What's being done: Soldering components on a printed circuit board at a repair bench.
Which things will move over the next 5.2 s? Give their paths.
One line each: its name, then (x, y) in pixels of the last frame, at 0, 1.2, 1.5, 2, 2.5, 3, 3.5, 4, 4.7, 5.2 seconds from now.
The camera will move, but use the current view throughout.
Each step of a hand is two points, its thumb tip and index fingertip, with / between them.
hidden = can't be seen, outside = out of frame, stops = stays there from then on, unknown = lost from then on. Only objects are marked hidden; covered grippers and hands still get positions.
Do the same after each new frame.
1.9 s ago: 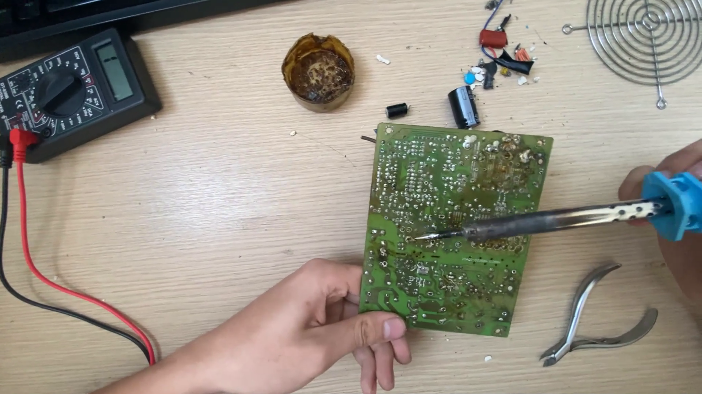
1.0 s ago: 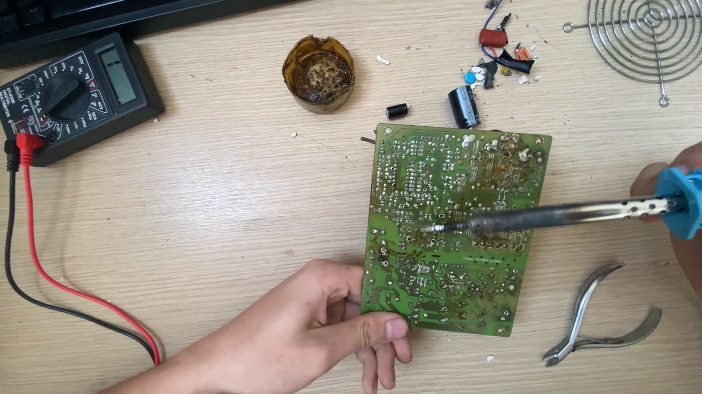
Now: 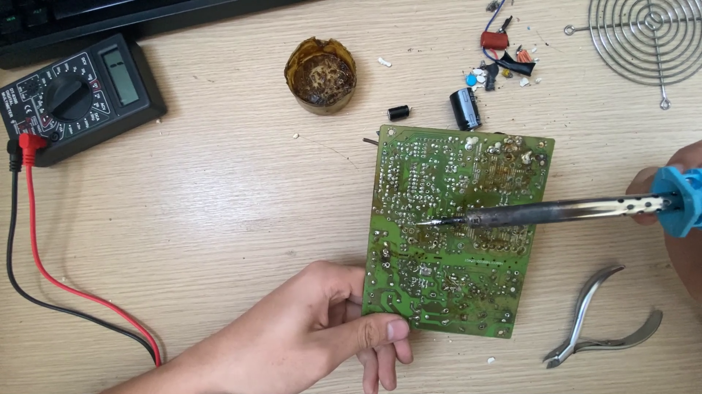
green printed circuit board: (454, 231) (459, 238) (464, 242) (464, 239) (465, 233) (462, 231) (461, 232) (461, 232) (461, 233) (470, 260)
soldering iron with blue handle: (624, 205) (634, 204) (631, 205) (620, 188) (609, 181) (615, 170) (612, 174) (626, 173) (621, 176) (644, 172)
left hand: (411, 333)/(400, 356) (406, 336)/(398, 356) (407, 343)/(396, 363) (409, 340)/(397, 359) (412, 336)/(402, 355) (412, 334)/(405, 354) (411, 333)/(403, 352) (412, 335)/(401, 353) (409, 336)/(399, 357) (401, 351)/(388, 376)
right hand: (676, 209)/(660, 199) (651, 198)/(686, 201) (654, 216)/(655, 219) (669, 186)/(657, 173) (680, 164)/(656, 143) (692, 168)/(677, 151) (680, 182)/(670, 156) (694, 154)/(671, 155) (677, 175)/(664, 156) (682, 154)/(684, 181)

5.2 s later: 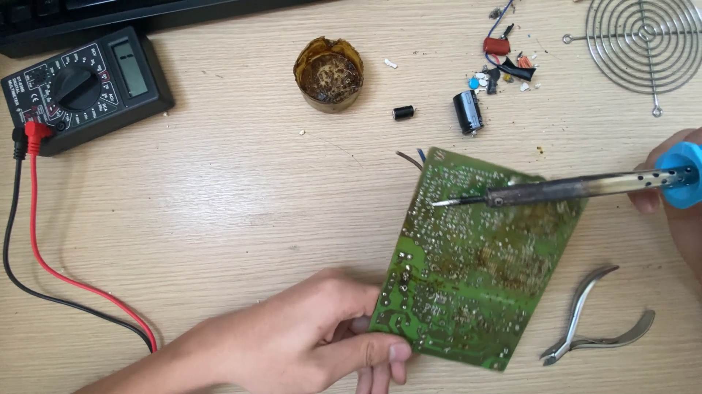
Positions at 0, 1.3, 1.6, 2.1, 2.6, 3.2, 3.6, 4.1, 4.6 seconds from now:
green printed circuit board: (475, 260) (479, 285) (481, 286) (480, 272) (461, 230) (452, 218) (453, 219) (451, 220) (449, 223)
soldering iron with blue handle: (638, 181) (631, 170) (634, 170) (650, 170) (636, 169) (620, 169) (625, 166) (608, 169) (591, 167)
left hand: (408, 349)/(394, 374) (405, 362)/(392, 392) (405, 364)/(393, 391) (406, 351)/(391, 380) (407, 327)/(399, 354) (407, 319)/(402, 347) stops
right hand: (675, 164)/(677, 190) outside/(680, 145) (693, 146)/(678, 158) (690, 157)/(694, 164) unknown

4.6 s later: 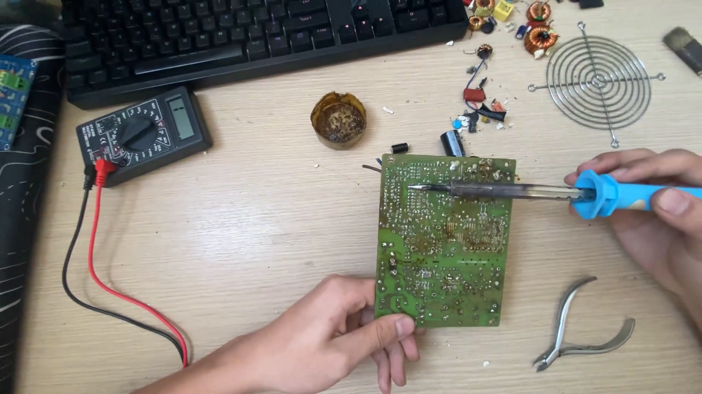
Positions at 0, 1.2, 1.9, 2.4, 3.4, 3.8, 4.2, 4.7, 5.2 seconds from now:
green printed circuit board: (443, 241) (449, 248) (448, 247) (449, 245) (442, 262) (452, 241) (447, 238) (451, 245) (452, 250)
soldering iron with blue handle: (565, 194) (570, 196) (577, 197) (575, 191) (573, 175) (581, 166) (565, 188) (570, 200) (575, 206)
left hand: (411, 325)/(406, 351) (415, 331)/(409, 361) (415, 330)/(409, 361) (413, 332)/(408, 359) (410, 341)/(406, 359) (417, 325)/(413, 350) (419, 323)/(419, 343) (418, 328)/(422, 345) (418, 331)/(401, 346)
right hand: (658, 199)/(619, 180) (645, 218)/(635, 181) (644, 211)/(629, 174) (662, 203)/(621, 175) (628, 186)/(619, 164) (645, 181)/(632, 145) (629, 199)/(609, 167) (639, 204)/(611, 176) (645, 209)/(612, 183)

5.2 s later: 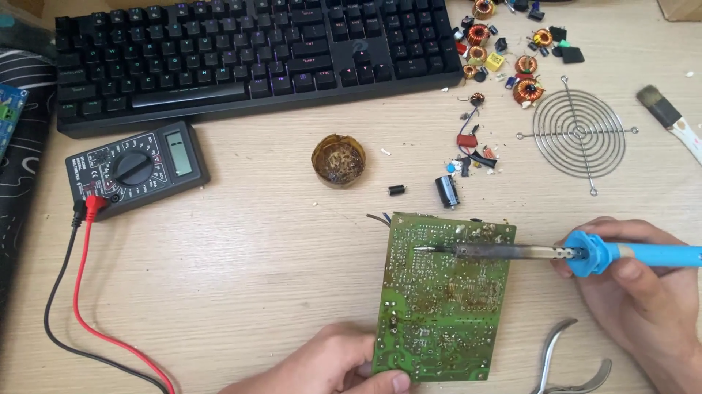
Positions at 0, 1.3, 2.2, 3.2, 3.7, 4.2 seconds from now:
green printed circuit board: (444, 297) (439, 297) (446, 318) (452, 320) stops
soldering iron with blue handle: (557, 253) (553, 246) (565, 251) (568, 253) (579, 248) (569, 244)
left hand: (411, 379)/(395, 392) (408, 380)/outside outside (414, 388)/outside (414, 390)/outside (414, 386)/outside
right hand: (619, 263)/(590, 233) (615, 266)/(589, 227) (630, 264)/(604, 232) (627, 258)/(600, 231) (639, 246)/(607, 221) (631, 251)/(605, 219)

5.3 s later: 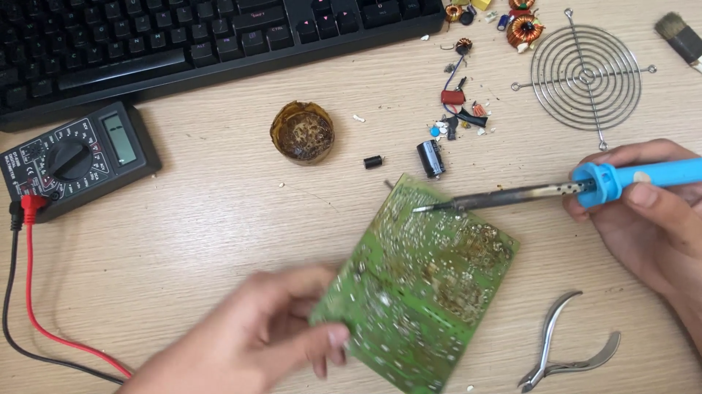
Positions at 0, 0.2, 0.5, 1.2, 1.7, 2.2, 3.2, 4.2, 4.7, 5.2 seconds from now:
green printed circuit board: (415, 287) (403, 269) (388, 270) (364, 320) (362, 320) (357, 313) (345, 278) (345, 267) stops
soldering iron with blue handle: (564, 188) (569, 178) (583, 183) (584, 227) (581, 228) (575, 220) (578, 195) (569, 180) stops
left hand: (349, 336)/(377, 306) (323, 290)/(353, 248) (294, 253)/(317, 239) (293, 251)/(310, 266) (292, 251)/(312, 264) (285, 243)/(300, 265) (248, 231)/(276, 235) (244, 229)/(270, 227) stops
right hand: (630, 192)/(608, 166) (636, 186)/(614, 159) (654, 180)/(627, 160) (652, 202)/(613, 187) (644, 201)/(604, 190) (635, 196)/(603, 179) (609, 205)/(619, 170) (651, 165)/(619, 159) (654, 175)/(616, 156) (653, 173)/(620, 158)

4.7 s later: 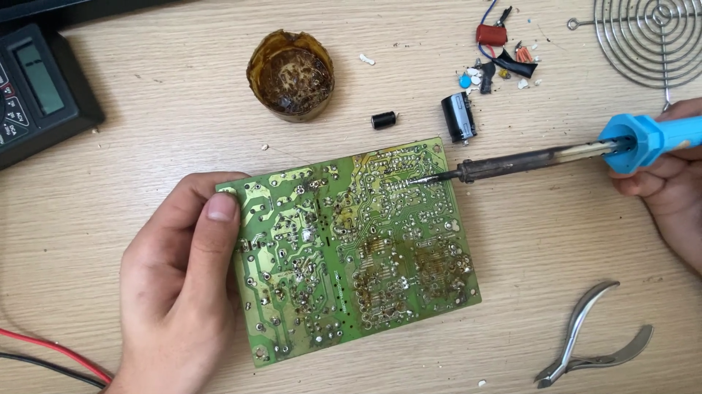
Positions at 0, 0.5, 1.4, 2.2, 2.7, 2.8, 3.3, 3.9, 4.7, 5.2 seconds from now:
right hand: outside/(664, 122) outside/(669, 126) outside/(672, 121) outside/(665, 120) outside/(659, 115) outside/(669, 108) (667, 148)/(671, 155) (693, 147)/(681, 144) outside/(683, 135) outside/(676, 134)

